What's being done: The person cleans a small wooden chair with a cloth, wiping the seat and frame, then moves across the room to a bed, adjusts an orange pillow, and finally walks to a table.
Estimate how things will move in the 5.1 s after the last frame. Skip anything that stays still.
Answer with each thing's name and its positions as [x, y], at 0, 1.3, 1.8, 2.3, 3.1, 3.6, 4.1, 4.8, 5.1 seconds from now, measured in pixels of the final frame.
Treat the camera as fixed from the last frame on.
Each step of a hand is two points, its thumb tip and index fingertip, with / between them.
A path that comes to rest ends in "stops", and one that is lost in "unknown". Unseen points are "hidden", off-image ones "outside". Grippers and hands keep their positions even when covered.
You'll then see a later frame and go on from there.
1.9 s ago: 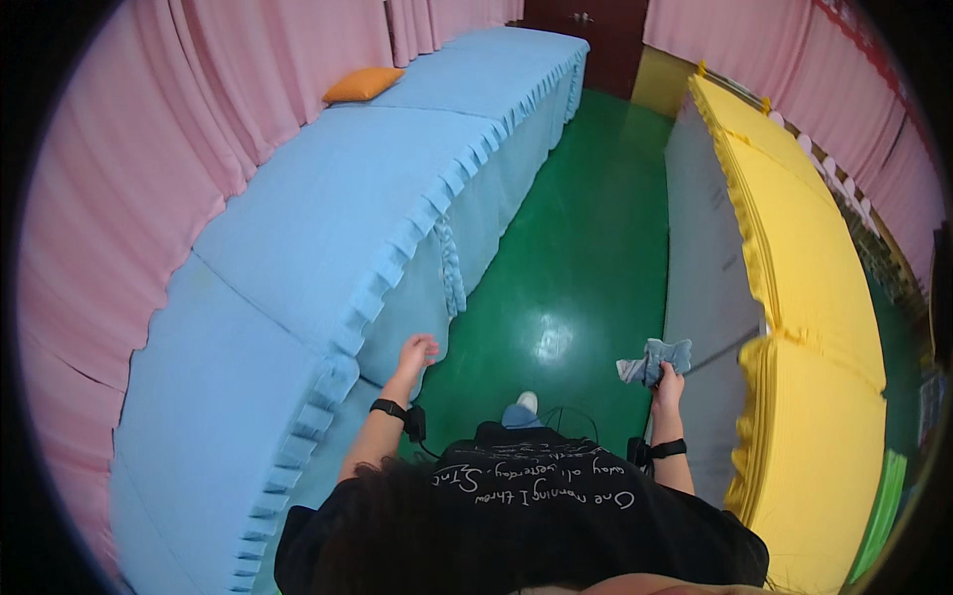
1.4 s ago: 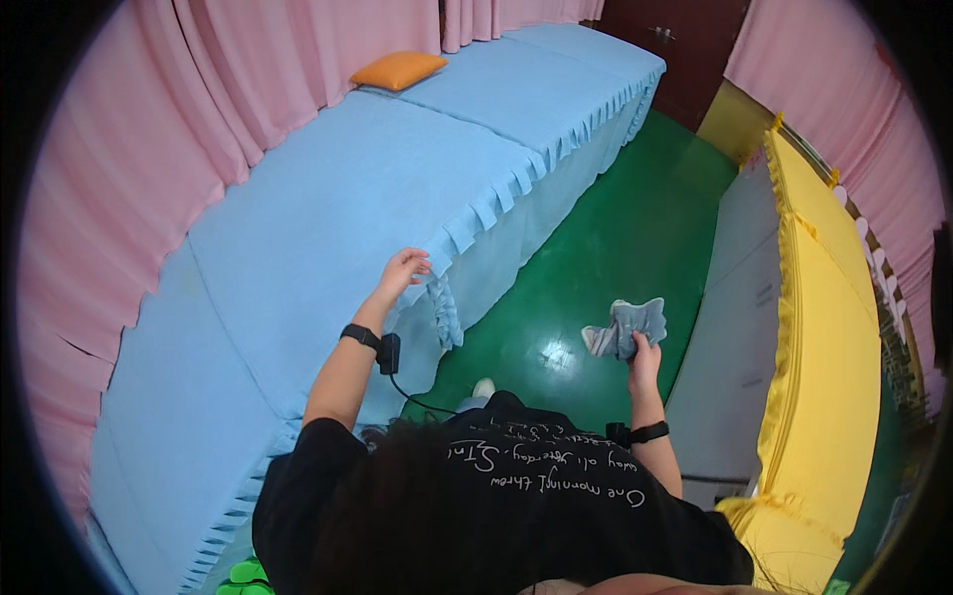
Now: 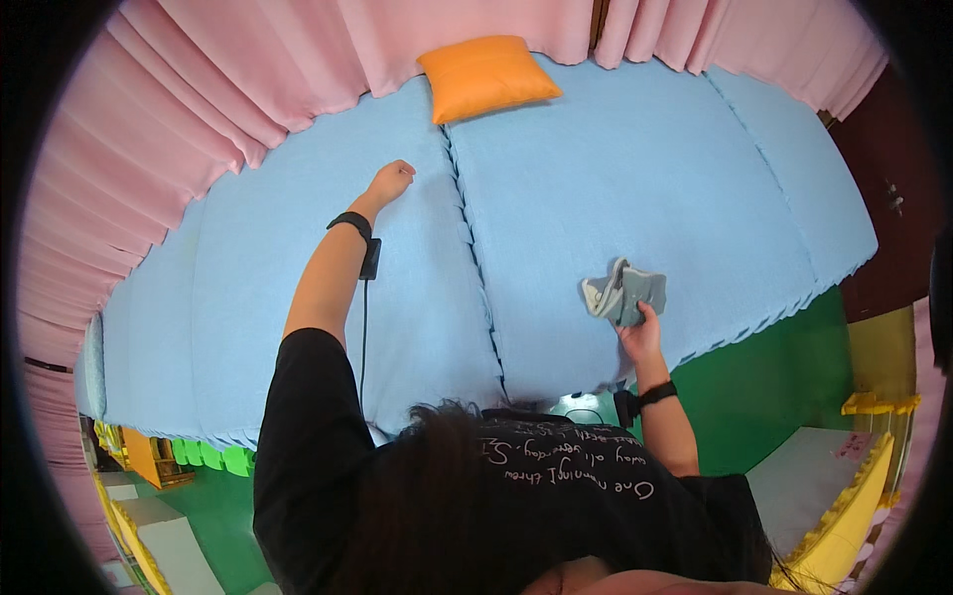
orange pillow: [485, 77] [433, 168] [432, 403] [412, 505] [286, 565] [222, 551] [172, 520] [149, 486] [149, 466]
grey-blue cleaning cloth: [624, 293] [621, 289] [606, 297] [433, 362] [237, 496] [184, 494] [142, 467] [126, 446] [137, 454]
left hand: [408, 177]/[410, 173] [363, 227]/[359, 227] [387, 492]/[381, 491] [422, 580]/[420, 581] outside outside/[273, 594] [212, 564]/[211, 563] [177, 529]/[176, 527] [187, 533]/[187, 531]
right hand: [642, 303]/[633, 292] [636, 297]/[629, 288] [635, 289]/[613, 279] [443, 350]/[430, 365] [232, 489]/[239, 495] [180, 492]/[185, 492] [138, 466]/[139, 462] [122, 444]/[125, 443] [133, 450]/[134, 447]

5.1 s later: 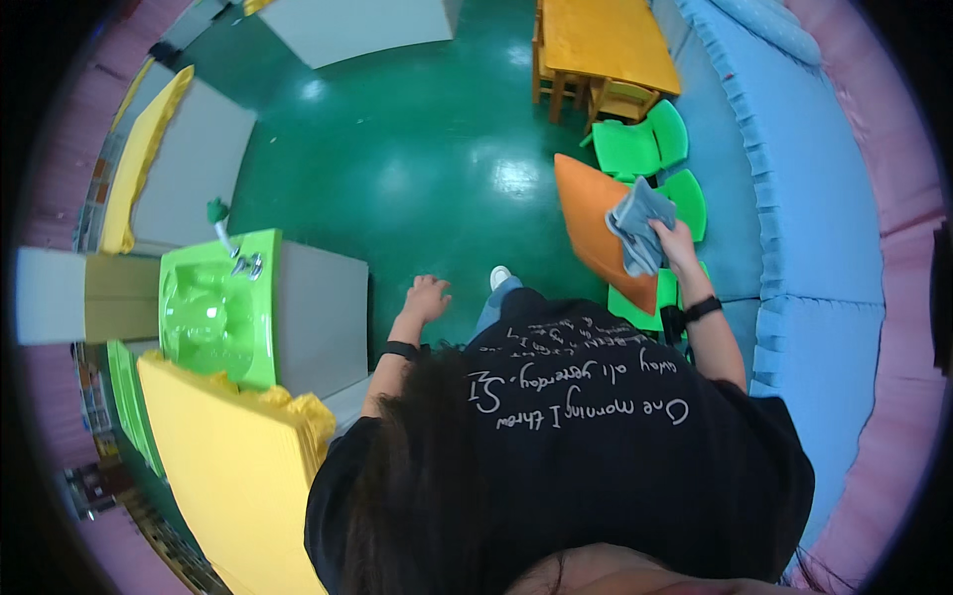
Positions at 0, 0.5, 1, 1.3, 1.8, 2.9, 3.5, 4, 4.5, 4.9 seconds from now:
orange pillow: [600, 231] [638, 153] [652, 114] [652, 126] [647, 139] hidden hidden hidden hidden hidden
grey-blue cleaning cloth: [640, 225] [682, 154] [672, 137] [667, 157] [668, 175] [618, 81] [469, 8] [394, 1] [325, 13] [286, 27]
left hand: [446, 299]/[447, 286] [448, 224]/[452, 219] [440, 205]/[439, 213] [479, 150]/[479, 155] [502, 119]/[502, 123] [447, 158]/[449, 165] [394, 147]/[397, 154] [339, 89]/[342, 92] [306, 104]/[308, 109] [262, 82]/[265, 86]
right hand: [654, 220]/[653, 214] [692, 151]/[693, 154] [690, 142]/[688, 141] [685, 162]/[683, 162] [679, 179]/[672, 181] [614, 76]/[612, 87] [475, 1]/[475, 11] outside/[397, 4] [321, 9]/[326, 15] [283, 23]/[289, 27]

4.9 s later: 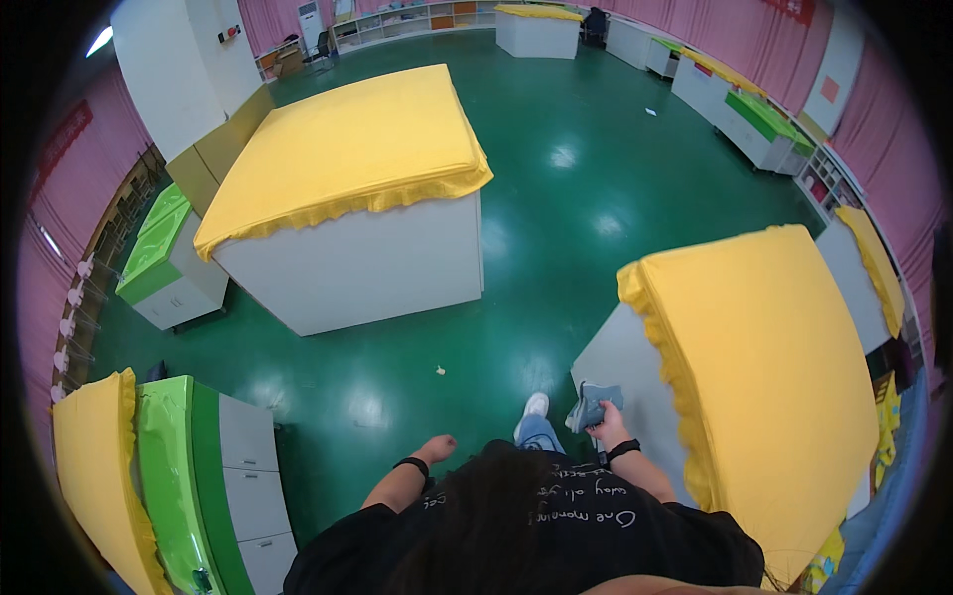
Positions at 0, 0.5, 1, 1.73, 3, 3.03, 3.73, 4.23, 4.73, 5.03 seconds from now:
grey-blue cleaning cloth: [594, 406] [565, 273] [606, 219] [596, 156] [539, 91] [536, 89] [479, 73] [455, 60] [428, 60] [414, 58]
left hand: [453, 446]/[452, 446] [472, 334]/[471, 338] [513, 236]/[514, 240] [486, 184]/[484, 190] [472, 112]/[474, 116] [471, 112]/[473, 116] [434, 96]/[435, 99] [418, 85]/[418, 87] [394, 90]/[395, 92] [382, 82]/[381, 85]
right hand: [601, 400]/[597, 404] [568, 271]/[568, 275] [609, 215]/[609, 224] [596, 153]/[596, 160] [537, 88]/[539, 93] [534, 86]/[535, 92] [479, 70]/[481, 74] [454, 59]/[456, 62] [428, 58]/[429, 61] [414, 56]/[416, 59]

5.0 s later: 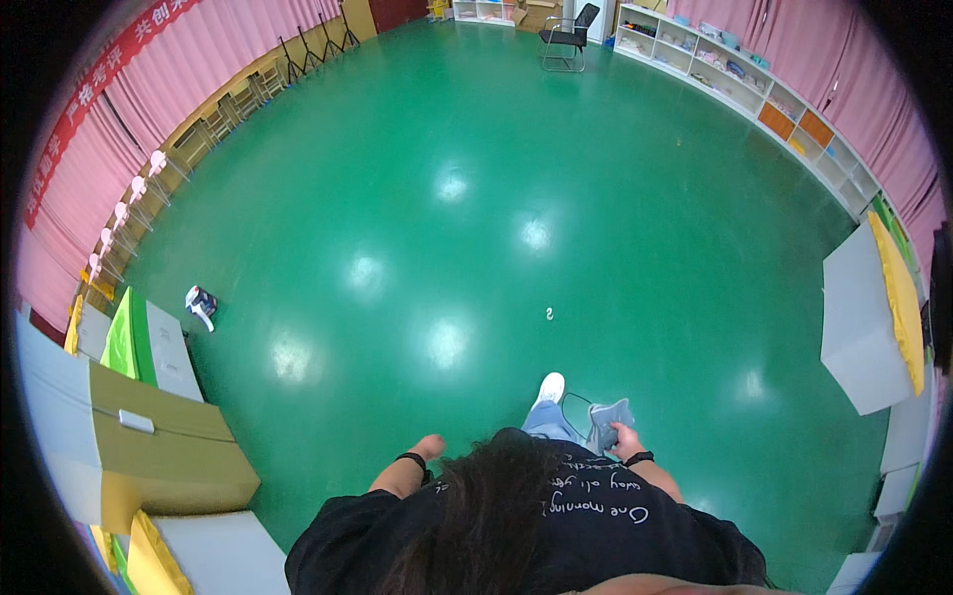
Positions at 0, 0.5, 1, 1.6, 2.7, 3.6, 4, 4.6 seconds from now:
grey-blue cleaning cloth: [609, 422] [628, 277] [601, 195] [577, 120] [546, 59] [527, 32] [536, 29] [526, 17]
left hand: [443, 445]/[443, 443] [496, 305]/[496, 311] [473, 231]/[471, 238] [477, 154]/[476, 158] [474, 82]/[475, 84] [474, 55]/[474, 58] [481, 43]/[481, 45] [483, 35]/[483, 37]
right hand: [611, 424]/[612, 424] [629, 287]/[631, 292] [602, 213]/[606, 216] [579, 131]/[582, 136] [548, 66]/[549, 70] [531, 38]/[532, 41] [535, 35]/[537, 37] [529, 21]/[530, 23]

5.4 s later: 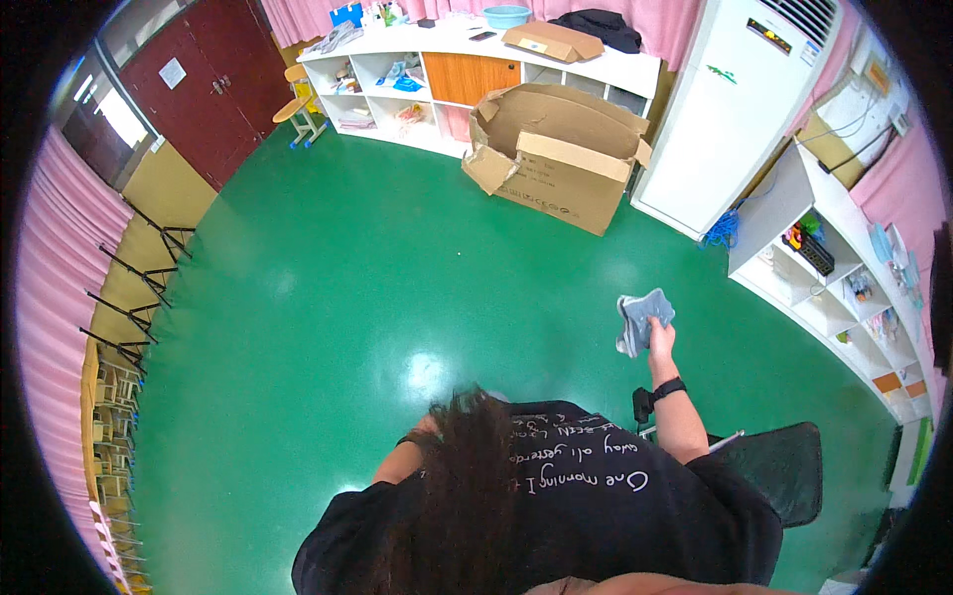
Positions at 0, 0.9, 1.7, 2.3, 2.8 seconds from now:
grey-blue cleaning cloth: [643, 320] [628, 113] [636, 77] stops
left hand: [452, 424]/[451, 423] [471, 224]/[469, 230] unknown
right hand: [651, 317]/[651, 313] [636, 125]/[642, 123] [646, 86]/[656, 85] [666, 181]/[661, 185] [609, 299]/[593, 292]

